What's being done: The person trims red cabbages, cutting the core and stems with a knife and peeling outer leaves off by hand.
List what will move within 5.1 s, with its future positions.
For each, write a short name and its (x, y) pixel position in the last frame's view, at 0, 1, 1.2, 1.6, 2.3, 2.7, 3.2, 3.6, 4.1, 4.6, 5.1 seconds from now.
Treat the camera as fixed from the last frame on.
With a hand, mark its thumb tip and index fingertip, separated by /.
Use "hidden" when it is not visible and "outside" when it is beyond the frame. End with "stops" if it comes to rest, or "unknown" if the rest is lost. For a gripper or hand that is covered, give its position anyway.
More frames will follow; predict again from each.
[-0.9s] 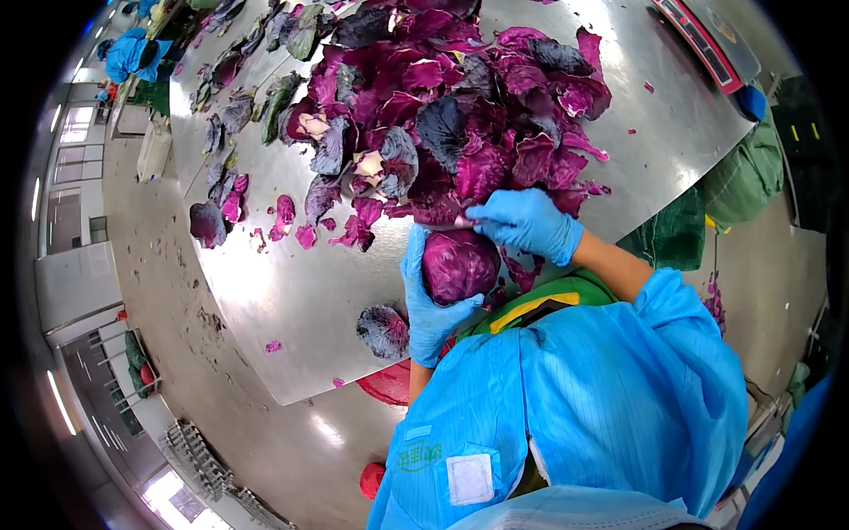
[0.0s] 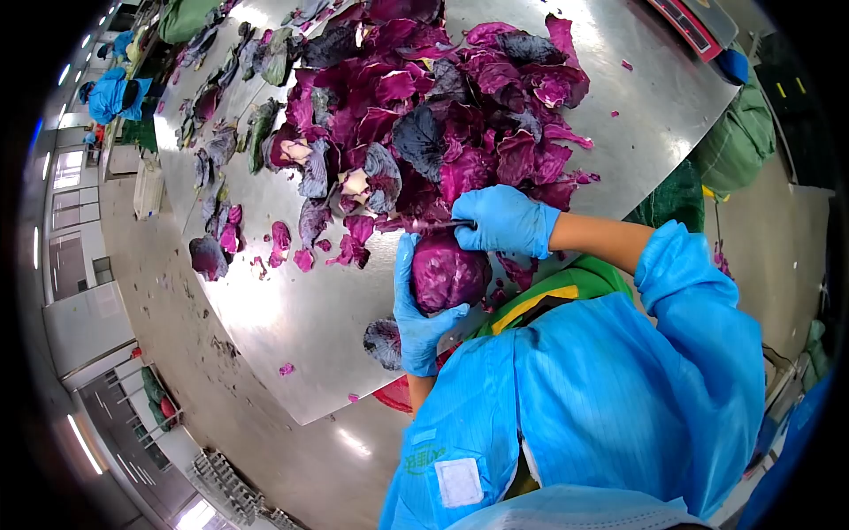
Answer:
red cabbage head: (450, 273) (434, 253) (441, 255) (450, 260) (470, 265) (461, 264) (462, 266) (462, 251) (479, 239) (448, 254) (458, 259)
small knife: (440, 224) (430, 204) (436, 221) (439, 213) (461, 230) (474, 240) (454, 242) (437, 243) (453, 235) (462, 230) (474, 229)
left hand: (470, 308)/(404, 242) (455, 272)/(397, 240) (460, 268)/(406, 240) (481, 275)/(418, 249) (502, 286)/(436, 255) (486, 289)/(431, 236) (483, 294)/(429, 241) (493, 279)/(431, 219) (504, 263)/(449, 201) (465, 267)/(416, 230) (478, 273)/(420, 238)
right hand: (462, 237)/(464, 218) (456, 266)/(439, 203) (470, 256)/(450, 209) (476, 246)/(464, 210) (498, 199)/(487, 192) (480, 266)/(460, 230) (480, 162)/(480, 147) (465, 268)/(445, 209) (488, 231)/(471, 203) (476, 254)/(473, 198) (509, 227)/(503, 205)

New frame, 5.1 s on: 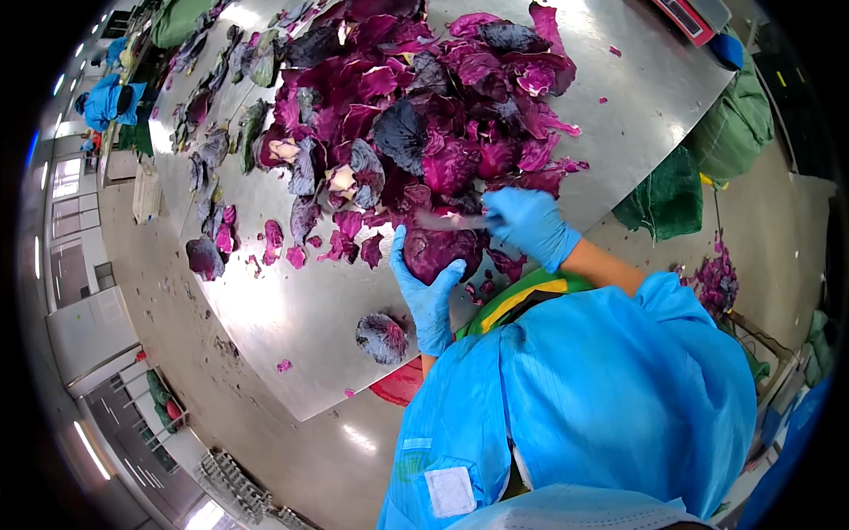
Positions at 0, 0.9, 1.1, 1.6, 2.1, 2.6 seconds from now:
red cabbage head: (442, 252) (437, 245) (441, 245) (468, 249) (411, 265) (417, 268)
small knife: (459, 221) (431, 206) (449, 220) (436, 214) (423, 208) (410, 201)
left hand: (462, 265)/(404, 231) (460, 261)/(413, 228) (458, 259)/(412, 228) (476, 279)/(420, 238) (378, 272)/(394, 246) (388, 270)/(395, 250)
right hand: (494, 218)/(487, 196) (465, 233)/(436, 212) (467, 225)/(427, 213) (469, 183)/(451, 187) (434, 268)/(412, 221) (441, 210)/(437, 195)

